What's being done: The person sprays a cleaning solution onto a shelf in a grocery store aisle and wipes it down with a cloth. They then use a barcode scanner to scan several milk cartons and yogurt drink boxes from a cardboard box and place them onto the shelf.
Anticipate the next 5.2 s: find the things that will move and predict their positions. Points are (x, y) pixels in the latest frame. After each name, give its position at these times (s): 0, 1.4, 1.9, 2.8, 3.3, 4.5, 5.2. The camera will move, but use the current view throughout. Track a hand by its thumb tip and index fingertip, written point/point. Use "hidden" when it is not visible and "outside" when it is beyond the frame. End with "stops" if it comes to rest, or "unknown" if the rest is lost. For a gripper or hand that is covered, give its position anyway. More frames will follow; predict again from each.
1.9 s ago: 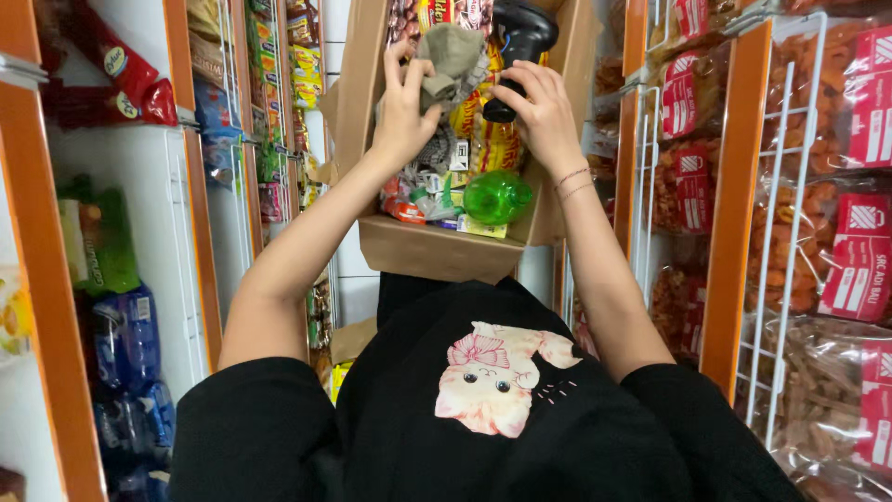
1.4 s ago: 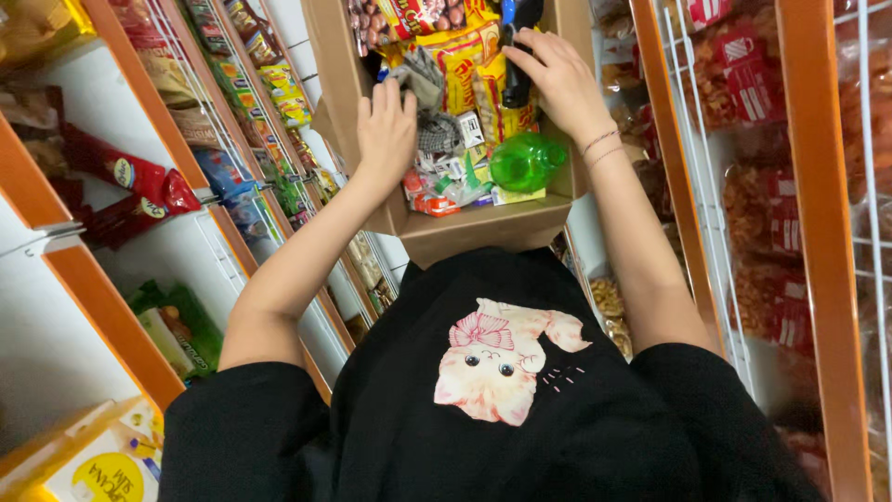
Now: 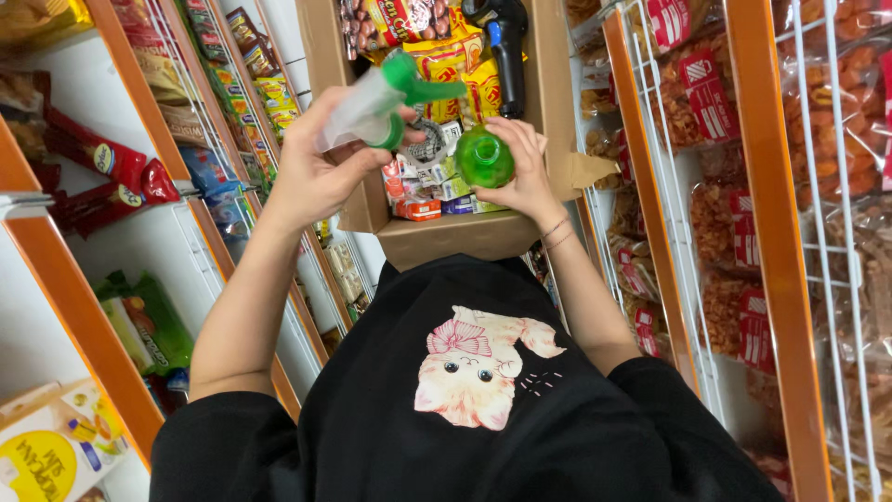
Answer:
green spray bottle: (485, 158) (453, 116) (439, 112) (479, 40) outside (457, 29) (541, 105)
white and green trigger spray head: (374, 106) (441, 44) (423, 46) outside outside outside outside
left hand: (393, 157)/(394, 105) (443, 106)/(420, 52) (423, 84)/(401, 9) (467, 2)/outside outside outside outside
right hand: (477, 190)/(487, 127) (419, 156)/(464, 71) (407, 150)/(451, 56) (429, 86)/outside (411, 20)/outside (399, 109)/outside (527, 223)/(631, 13)

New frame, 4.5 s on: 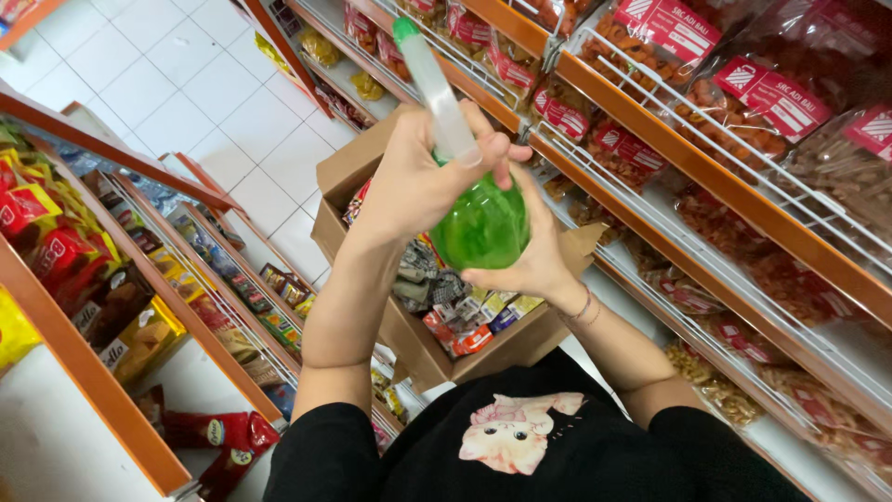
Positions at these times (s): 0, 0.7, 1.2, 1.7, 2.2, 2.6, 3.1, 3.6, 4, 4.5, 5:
green spray bottle: (478, 216) (559, 237) outside outside outside outside outside (861, 168) (646, 57) (526, 143) (676, 263)
white and green trigger spray head: (435, 91) (610, 88) outside hidden hidden hidden outside outside outside outside (745, 174)
left hand: (502, 148)/(495, 165) (661, 139)/(615, 135) unknown
right hand: (467, 275)/(493, 166) (592, 294)/(574, 164) outside outside outside outside outside (704, 191)/outside (555, 115)/outside (492, 204)/(539, 72) (626, 276)/(705, 198)

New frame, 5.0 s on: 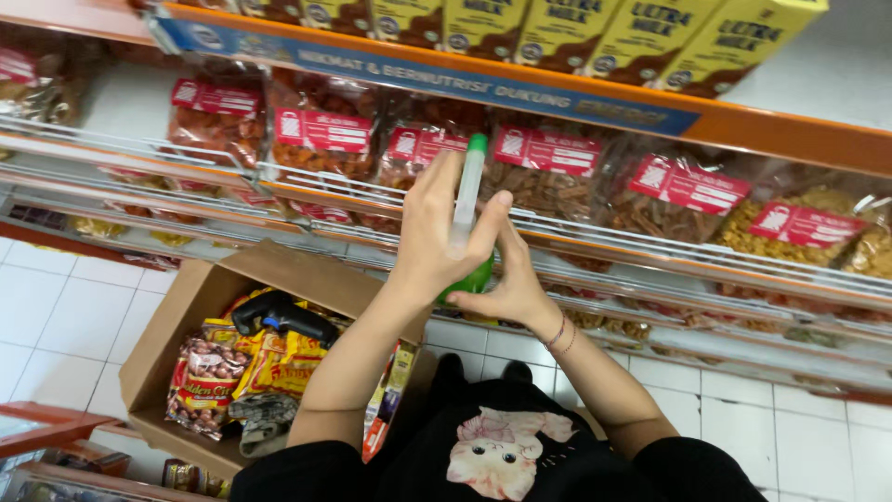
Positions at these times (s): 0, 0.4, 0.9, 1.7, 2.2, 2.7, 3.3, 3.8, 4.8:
green spray bottle: (470, 276) (785, 306) outside outside (872, 362) (621, 327) (400, 303) (502, 295) outside
white and green trigger spray head: (468, 192) (810, 231) outside outside outside (608, 287) (357, 270) (466, 283) (850, 278)
left hand: (501, 196)/(477, 179) (745, 231)/(715, 209) outside (889, 361)/(864, 340) (759, 310)/(743, 291) (568, 276)/(555, 266) (374, 253)/(369, 251) (480, 309)/(462, 259) (671, 270)/(673, 272)
right hand: (450, 297)/(476, 206) (606, 299)/(642, 247) (803, 331)/(869, 289) (740, 386)/(767, 354) (667, 365)/(682, 314) (537, 346)/(533, 288) (399, 328)/(381, 276) (488, 330)/(471, 287) (722, 332)/(755, 309)

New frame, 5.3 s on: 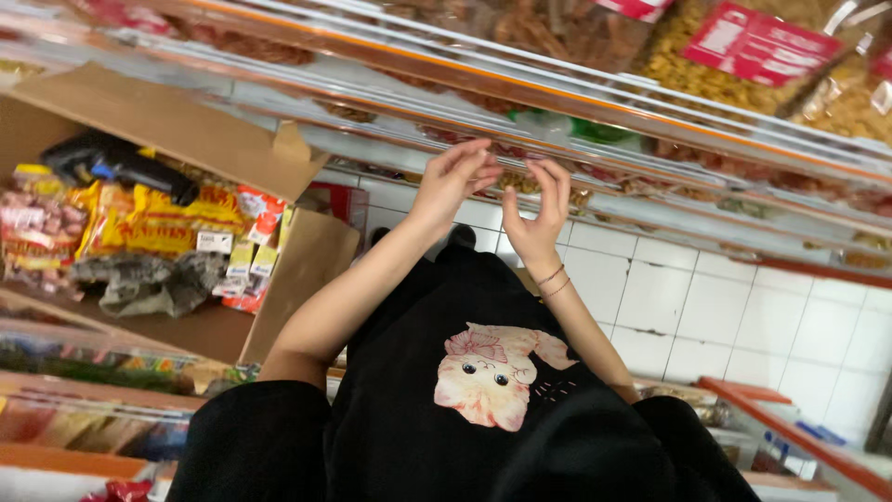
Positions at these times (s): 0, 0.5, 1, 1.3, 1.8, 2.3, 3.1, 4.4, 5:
olive green cloth: (139, 293) (139, 293) (136, 301) (161, 298) (142, 292) (161, 222) hidden hidden hidden
left hand: (477, 151)/(485, 144) (188, 252)/(176, 240) (117, 330)/(84, 322) (85, 329)/(69, 331) outside (120, 284)/outside unknown
right hand: (509, 186)/(527, 161) (278, 213)/(257, 191) (167, 297)/(130, 287) (142, 310)/(92, 294) (107, 310)/(82, 287) (46, 276)/(19, 254) unknown

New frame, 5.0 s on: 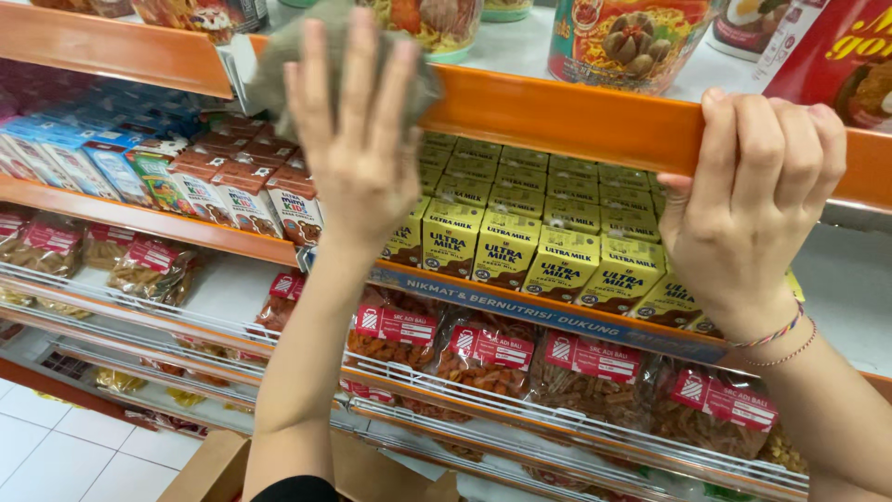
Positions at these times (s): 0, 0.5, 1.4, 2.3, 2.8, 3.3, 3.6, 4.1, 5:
olive green cloth: (341, 72) (325, 71) outside outside outside outside outside outside (294, 58)
left hand: (402, 107)/(408, 41) (394, 118)/(391, 50) outside outside outside outside outside outside (320, 65)/(271, 8)
right hand: (667, 163)/(719, 92) (671, 172)/(720, 100) outside outside outside outside outside outside (581, 216)/(577, 128)

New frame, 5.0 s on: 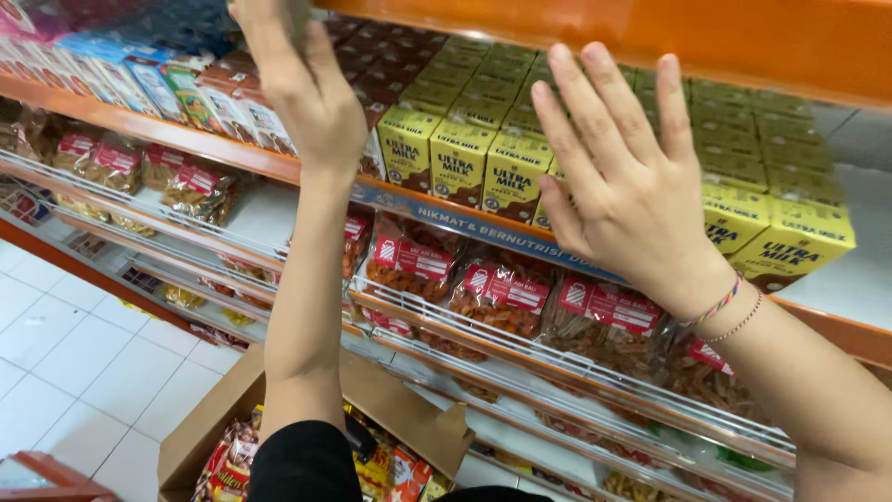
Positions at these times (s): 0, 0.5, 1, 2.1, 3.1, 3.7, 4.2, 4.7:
olive green cloth: (293, 21) (375, 200) (446, 212) outside outside outside (837, 357) (653, 287)
left hand: (316, 27)/outside (405, 220)/(378, 185) (465, 234)/(463, 200) outside outside outside (810, 368)/(885, 351) (629, 308)/(676, 279)
right hand: (548, 176)/(541, 89) (601, 306)/(614, 270) (683, 355)/(703, 332) outside outside outside outside (772, 412)/(793, 388)

